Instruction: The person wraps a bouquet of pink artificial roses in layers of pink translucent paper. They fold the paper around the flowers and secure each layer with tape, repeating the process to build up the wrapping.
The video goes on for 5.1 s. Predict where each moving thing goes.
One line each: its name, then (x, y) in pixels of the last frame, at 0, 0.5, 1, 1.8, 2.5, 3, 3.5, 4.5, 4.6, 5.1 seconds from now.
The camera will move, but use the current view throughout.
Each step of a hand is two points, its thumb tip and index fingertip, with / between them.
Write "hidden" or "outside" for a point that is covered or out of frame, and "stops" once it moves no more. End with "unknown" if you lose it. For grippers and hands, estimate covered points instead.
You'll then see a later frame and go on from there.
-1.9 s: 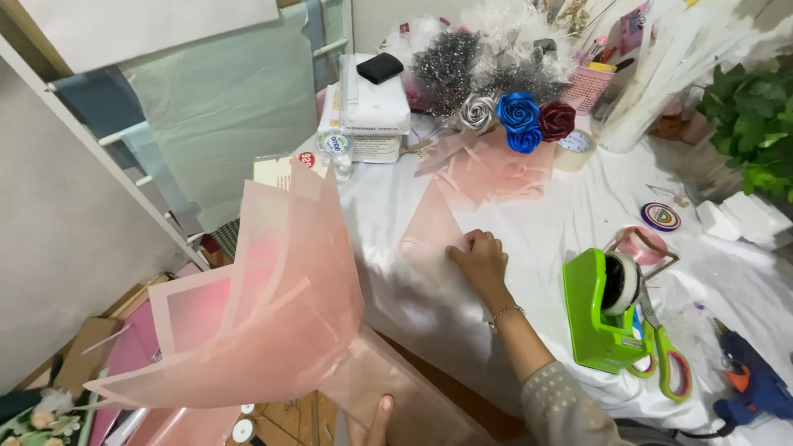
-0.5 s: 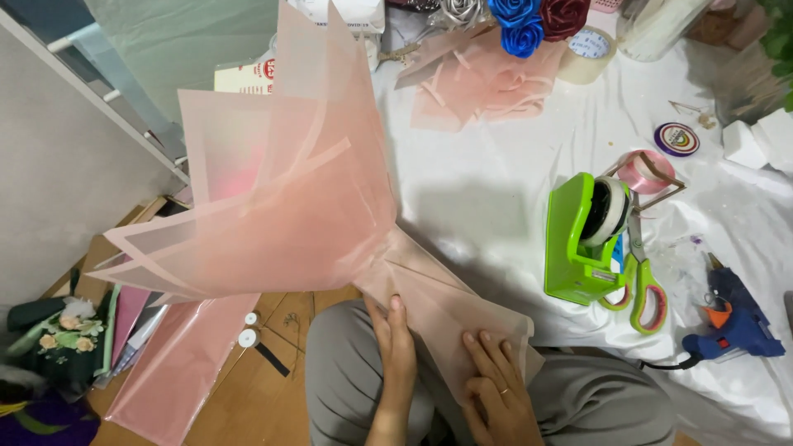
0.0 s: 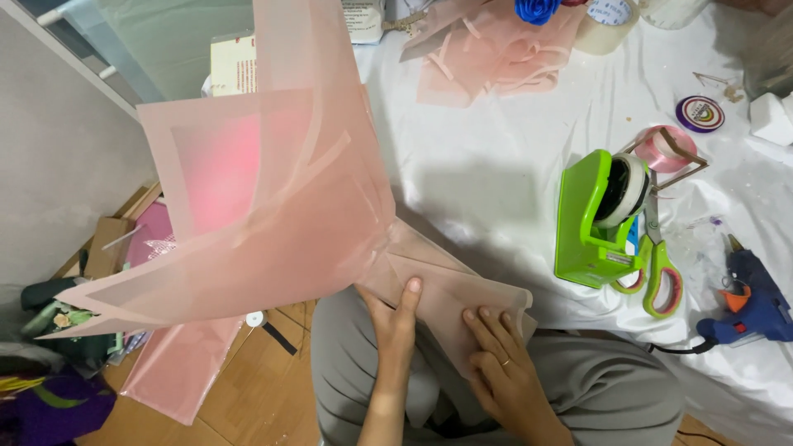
bouquet of pink roses in pink wrapping: (310, 223) (287, 230) (263, 231) (350, 235) (427, 207) (449, 199) (445, 201) (431, 212) stops
folded pink paper sheet: (461, 304) (457, 316) (449, 315) (469, 321) (474, 332) (462, 339) (472, 358) (474, 368) (475, 370) (478, 373)
strip of clear tape: hidden hidden hidden hidden hidden hidden hidden (658, 217) (650, 246) (604, 268)
left hand: (414, 277)/(354, 249) (400, 278)/(358, 250) (386, 276)/(337, 247) (430, 283)/(384, 253) (464, 279)/(428, 241) (471, 275)/(436, 230) (472, 289)/(432, 240) (466, 299)/(428, 257) (466, 299)/(427, 256) (469, 298)/(429, 250)
right hand: (474, 363)/(477, 374) (477, 362)/(480, 372) (541, 343)/(543, 332) (452, 329)/(441, 306) (471, 338)/(478, 307) (461, 347)/(471, 315) (518, 336)/(517, 316) (695, 231)/(720, 223) (681, 272)/(701, 264) (600, 279)/(609, 289)

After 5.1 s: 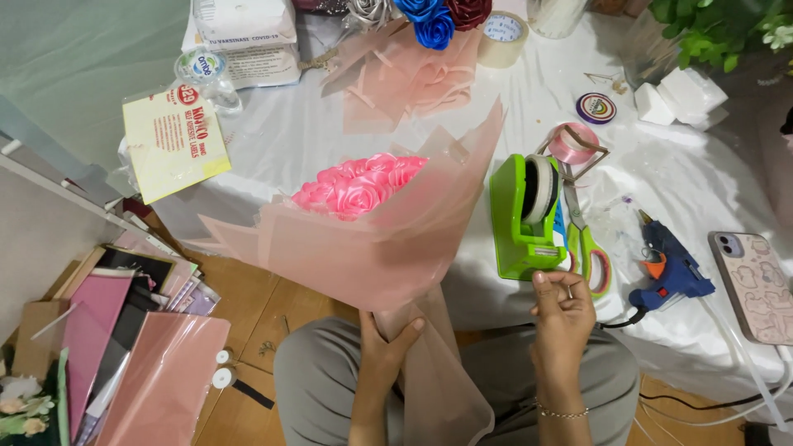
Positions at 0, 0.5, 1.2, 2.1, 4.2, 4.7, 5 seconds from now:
bouquet of pink roses in pink wrapping: (372, 242) (393, 236) (406, 249) (387, 246) (303, 262) (284, 264) (272, 265)
folded pink paper sheet: (444, 390) (439, 405) (445, 412) (449, 402) hidden hidden hidden
strip of clear tape: (541, 263) (505, 331) (428, 329) (431, 319) hidden hidden hidden
left hand: (421, 318)/(378, 276) (424, 323)/(380, 273) (434, 335)/(396, 297) (426, 335)/(382, 295) unknown
right hand: (540, 274)/(549, 281) (536, 312)/(541, 312) (420, 326)/(428, 328) (450, 314)/(461, 292) (356, 343)/(383, 266) (382, 204)/(381, 182) (377, 147)/(397, 124)

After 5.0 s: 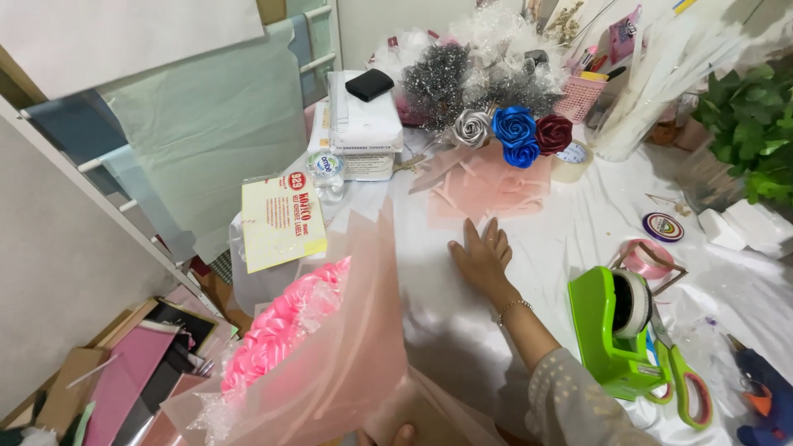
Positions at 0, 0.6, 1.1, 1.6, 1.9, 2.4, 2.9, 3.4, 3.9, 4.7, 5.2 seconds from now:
bouquet of pink roses in pink wrapping: (357, 348) (335, 347) (365, 334) (363, 340) (372, 345) (380, 344) (382, 346) (385, 341) (373, 352) (390, 357) (406, 353)
folded pink paper sheet: (477, 202) (500, 269) (540, 375) (514, 445) outside outside outside outside outside outside outside
strip of clear tape: hidden hidden hidden hidden hidden hidden hidden hidden hidden (622, 338) (649, 348)
right hand: (451, 242)/(468, 223) (501, 325)/(531, 283) outside/(603, 408) outside outside outside/(508, 437) outside/(474, 433) outside/(468, 429) outside (638, 332)/(666, 314) (673, 360)/(704, 344)

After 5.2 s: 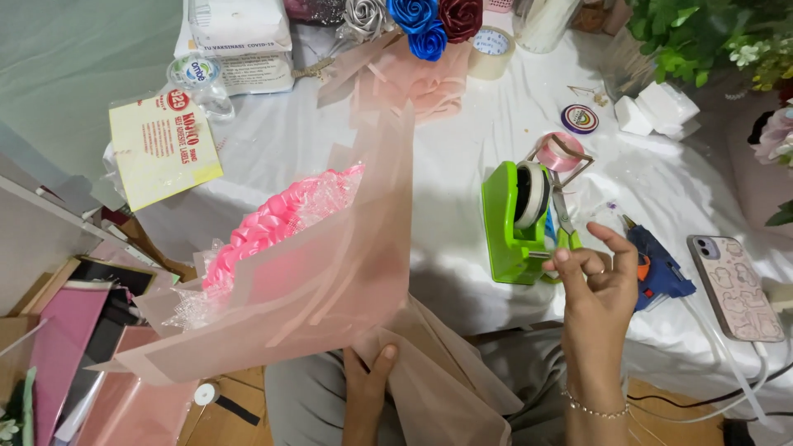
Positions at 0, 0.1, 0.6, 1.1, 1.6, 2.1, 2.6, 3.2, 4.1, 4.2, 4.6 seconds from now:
bouquet of pink roses in pink wrapping: (322, 279) (323, 278) (335, 277) (344, 269) (367, 272) (383, 272) (381, 270) (384, 267) (375, 269) (376, 268) (362, 267)
folded pink paper sheet: (440, 396) (441, 398) (450, 404) (446, 403) (457, 424) (454, 435) (456, 435) (459, 436) (463, 427) (465, 427) (458, 427)
strip of clear tape: (543, 242) (543, 256) (527, 285) (521, 305) (437, 350) (412, 352) (404, 356) (416, 362) (414, 347) (411, 346) (406, 345)
left hand: (391, 346)/(358, 312) (392, 346)/(359, 314) (398, 347)/(365, 308) (401, 342)/(368, 303) (415, 356)/(380, 316) (424, 359)/(382, 315) (426, 357)/(385, 321) (429, 356)/(378, 313) (423, 355)/(385, 313) (424, 357)/(387, 319) (421, 354)/(381, 320)
right hand: (562, 250)/(592, 231) (559, 270)/(588, 257) (529, 286)/(532, 284) (536, 295)/(537, 291) (452, 353)/(456, 349) (415, 348)/(426, 347) (404, 354)/(447, 329) (428, 366)/(428, 364) (424, 344)/(426, 347) (420, 341)/(426, 345) (416, 339)/(434, 328)

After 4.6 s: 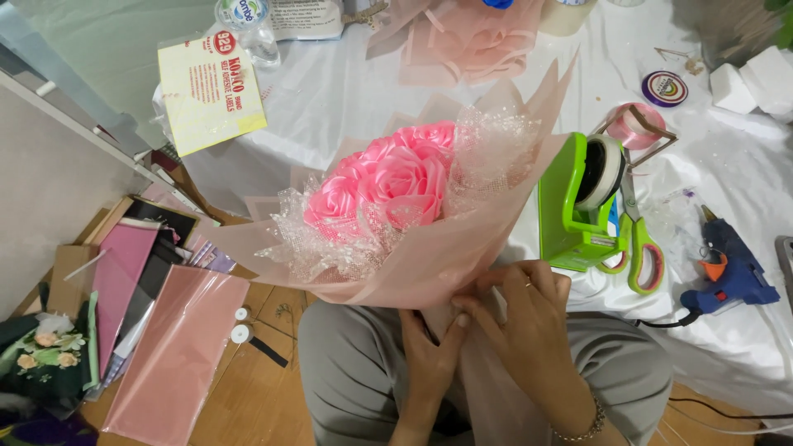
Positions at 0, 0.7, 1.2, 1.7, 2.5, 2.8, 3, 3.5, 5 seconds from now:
bouquet of pink roses in pink wrapping: (409, 223) (392, 229) (404, 230) (433, 223) (434, 217) (314, 243) (282, 236) (271, 230) hidden
stack of folded pink paper sheets: (468, 43) (468, 43) (468, 43) (468, 43) (468, 43) (468, 43) (468, 43) (468, 43) (462, 29)
left hand: (464, 316)/(424, 278) (459, 314)/(416, 276) (455, 320)/(421, 276) (468, 315)/(425, 274) (433, 310)/(425, 274) (365, 316)/(350, 285) (343, 313)/(328, 282) (331, 295)/(316, 266) unknown
right hand: (462, 300)/(481, 291) (463, 294)/(509, 269) (482, 285)/(486, 284) (459, 307)/(488, 264) (445, 306)/(462, 261) (390, 343)/(410, 269) (395, 364)/(410, 285) (503, 362)/(481, 341) (480, 33)/(527, 21)

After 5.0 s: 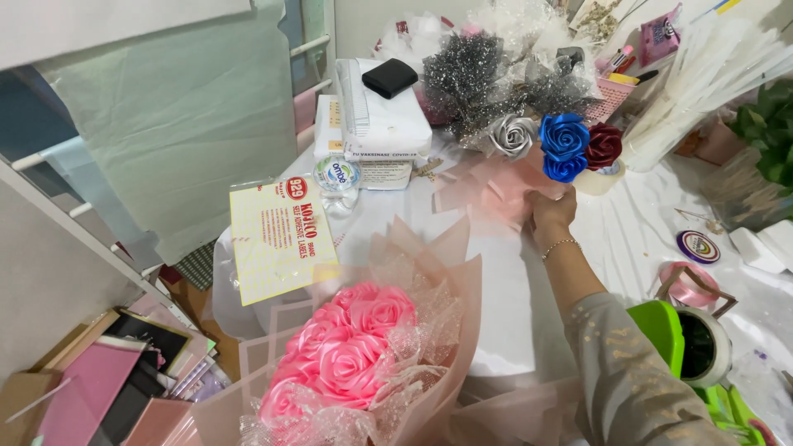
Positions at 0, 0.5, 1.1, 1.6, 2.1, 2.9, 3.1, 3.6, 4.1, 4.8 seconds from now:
bouquet of pink roses in pink wrapping: hidden hidden (333, 382) (346, 374) (359, 377) (368, 428) (363, 433) outside outside (369, 425)
folded pink paper sheet: (458, 180) (458, 180) (458, 180) (469, 203) (580, 337) outside outside outside outside outside
stack of folded pink paper sheets: (508, 188) (535, 242) (566, 265) (574, 289) stops
right hand: (523, 193)/(562, 185) (538, 239)/(584, 234) (513, 257)/(527, 228) (456, 231)/(485, 200) (684, 406)/(587, 367) outside outside outside outside outside

